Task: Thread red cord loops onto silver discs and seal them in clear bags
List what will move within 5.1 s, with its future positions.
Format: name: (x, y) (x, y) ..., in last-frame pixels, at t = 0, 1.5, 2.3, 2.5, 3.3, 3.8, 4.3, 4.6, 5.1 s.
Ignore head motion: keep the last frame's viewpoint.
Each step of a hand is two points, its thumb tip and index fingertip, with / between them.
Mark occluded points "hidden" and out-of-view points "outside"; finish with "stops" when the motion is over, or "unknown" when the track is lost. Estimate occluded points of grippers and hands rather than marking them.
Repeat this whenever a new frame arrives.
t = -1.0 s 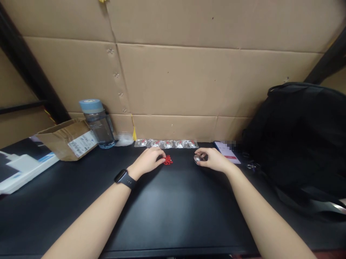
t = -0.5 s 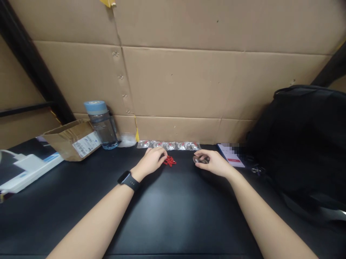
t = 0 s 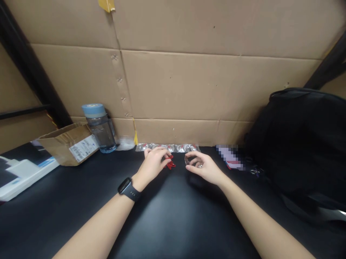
silver metal disc: (187, 160) (181, 162) (182, 162) (183, 161) (180, 169) (188, 171) stops
red cord loop: (170, 157) (179, 161) (180, 161) (183, 161) (183, 166) (189, 167) stops
left hand: (170, 158)/(170, 158) (177, 164)/(178, 166) (177, 160)/(179, 161) (178, 160)/(179, 161) (178, 172)/(179, 160) (161, 167)/(163, 166) (161, 170)/(161, 169) (161, 168)/(160, 171) (165, 162)/(165, 164)
right hand: (188, 167)/(186, 157) (181, 173)/(183, 156) (183, 166)/(183, 161) (185, 160)/(181, 161) (187, 164)/(186, 166) (190, 166)/(190, 168) (201, 167)/(197, 160) (203, 170)/(197, 161) (203, 169)/(199, 163)

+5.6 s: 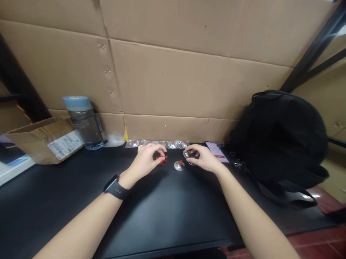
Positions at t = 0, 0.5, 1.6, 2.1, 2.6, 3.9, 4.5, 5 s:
silver metal disc: (179, 165) (179, 165) (179, 165) (179, 165) hidden (179, 166) (174, 156) (174, 157)
silver metal disc: (187, 154) (176, 155) (175, 159) (175, 157) (172, 162) (168, 173) (170, 155) (172, 157)
red cord loop: (181, 163) hidden hidden hidden hidden (181, 163) (176, 155) (176, 156)
red cord loop: (165, 157) (173, 156) (171, 158) (173, 157) (174, 159) (167, 170) (168, 154) (169, 156)
left hand: (165, 157)/(166, 153) (172, 158)/(172, 151) (172, 157)/(174, 157) (171, 157)/(171, 155) (176, 164)/(174, 150) (168, 168)/(171, 171) (169, 155)/(167, 148) (170, 156)/(168, 150)
right hand: (188, 160)/(185, 153) (177, 165)/(178, 151) (177, 168)/(180, 150) (176, 159)/(176, 157) (176, 159)/(176, 161) (184, 165)/(182, 166) (175, 156)/(176, 158) (176, 155)/(175, 152)

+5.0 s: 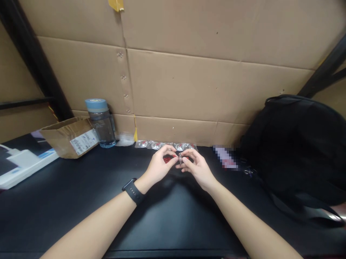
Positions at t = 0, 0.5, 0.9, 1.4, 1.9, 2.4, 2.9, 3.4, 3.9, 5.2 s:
silver metal disc: (181, 159) (181, 159) (180, 159) (186, 157) (184, 158) (183, 158) (189, 154) (201, 148) (203, 161) (194, 179)
silver metal disc: (179, 159) (180, 159) (179, 159) (185, 157) (184, 158) (182, 159) (188, 154) (200, 149) (202, 162) (194, 180)
red cord loop: (183, 159) (184, 160) (185, 162) (190, 157) (188, 159) (187, 160) (193, 160) (199, 160) (204, 160) (195, 178)
red cord loop: (176, 158) (177, 159) (176, 159) (180, 156) (178, 158) (177, 159) (183, 154) (196, 146) hidden hidden
small clear plastic bag: hidden hidden hidden hidden (125, 139) (124, 135) (142, 132) (192, 178) (191, 178) (187, 175)
left hand: (177, 158)/(175, 152) (177, 159)/(176, 152) (177, 160)/(177, 153) (161, 155)/(158, 147) (130, 153)/(129, 148) (117, 140)/(122, 135) (139, 136)/(142, 132) (185, 187)/(186, 190) (188, 200)/(194, 191) (190, 200)/(200, 191)
right hand: (183, 158)/(182, 155) (183, 158)/(179, 152) (180, 165)/(180, 153) (182, 161)/(183, 151) (182, 162)/(181, 153) (181, 162)/(181, 154) (187, 156)/(186, 149) (199, 148)/(199, 141) (200, 170)/(196, 159) (201, 185)/(191, 176)

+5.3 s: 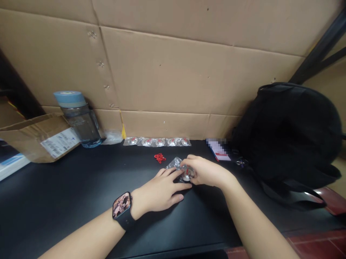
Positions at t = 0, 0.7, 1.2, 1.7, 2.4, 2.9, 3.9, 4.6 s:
silver metal disc: (187, 174) (187, 173) (181, 167) (178, 166) (179, 166) (180, 166) (181, 165) (177, 168)
silver metal disc: (187, 176) (186, 174) (181, 168) (178, 167) (179, 167) (180, 166) (180, 166) (177, 169)
red cord loop: (188, 173) (188, 170) (184, 168) (179, 165) (180, 165) (181, 164) (182, 164) (179, 167)
left hand: (183, 197)/(193, 186) (182, 198)/(192, 187) (178, 202)/(186, 194) (171, 177)/(174, 175) (171, 178)/(176, 172) (173, 178)/(180, 169) (172, 178)/(180, 166) (170, 172)/(171, 173)
right hand: (193, 180)/(182, 170) (189, 174)/(182, 163) (185, 168)/(177, 167) (184, 178)/(179, 161) (190, 159)/(185, 160) (191, 170)/(184, 166) (191, 169)/(184, 167) (187, 173)/(186, 172)

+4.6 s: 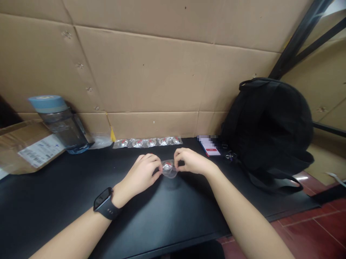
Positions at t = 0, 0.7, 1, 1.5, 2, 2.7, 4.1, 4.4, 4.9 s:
silver metal disc: (168, 167) (167, 169) (166, 170) (166, 165) (165, 161) (163, 157) hidden hidden hidden
silver metal disc: (168, 168) (167, 170) (166, 171) (166, 165) (165, 162) (163, 158) hidden hidden hidden
red cord loop: (170, 165) hidden hidden hidden (169, 160) (167, 156) hidden hidden hidden
small clear plastic bag: (169, 170) (166, 168) (165, 168) (165, 165) (164, 162) (161, 157) (118, 143) stops
left hand: (161, 171)/(161, 172) (159, 168)/(156, 165) (157, 169)/(167, 161) (158, 168)/(162, 156) (156, 162)/(157, 152) (159, 159)/(153, 148) (123, 144)/(120, 141) (139, 152)/(141, 149) (150, 164)/(153, 165)
right hand: (177, 170)/(177, 170) (174, 167)/(171, 159) (171, 171)/(168, 169) (173, 166)/(166, 158) (171, 162)/(168, 151) (168, 156)/(170, 146) (178, 155)/(176, 149) (184, 160)/(179, 152) (184, 158)/(180, 151)

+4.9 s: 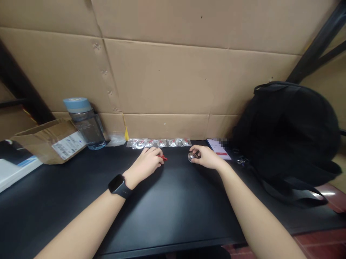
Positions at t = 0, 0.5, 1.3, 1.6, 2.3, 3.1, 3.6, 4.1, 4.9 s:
silver metal disc: (192, 156) (191, 155) (189, 154) (185, 154) (172, 156) (172, 158) (174, 165) (176, 171) (177, 172)
red cord loop: hidden (159, 160) (159, 150) (163, 152) (169, 155) (170, 158) (174, 161) (177, 168) (179, 170)
left hand: (161, 164)/(163, 165) (157, 161)/(160, 162) (157, 150)/(158, 151) (163, 150)/(164, 151) (169, 156)/(171, 157) (169, 157)/(170, 158) (173, 164)/(175, 161) (160, 158)/(162, 157) (157, 156)/(156, 159)
right hand: (193, 161)/(190, 153) (192, 160)/(190, 151) (191, 161)/(187, 151) (185, 161)/(182, 150) (172, 163)/(175, 152) (172, 158)/(172, 159) (176, 161)/(175, 163) (179, 168)/(181, 168) (193, 161)/(189, 155)

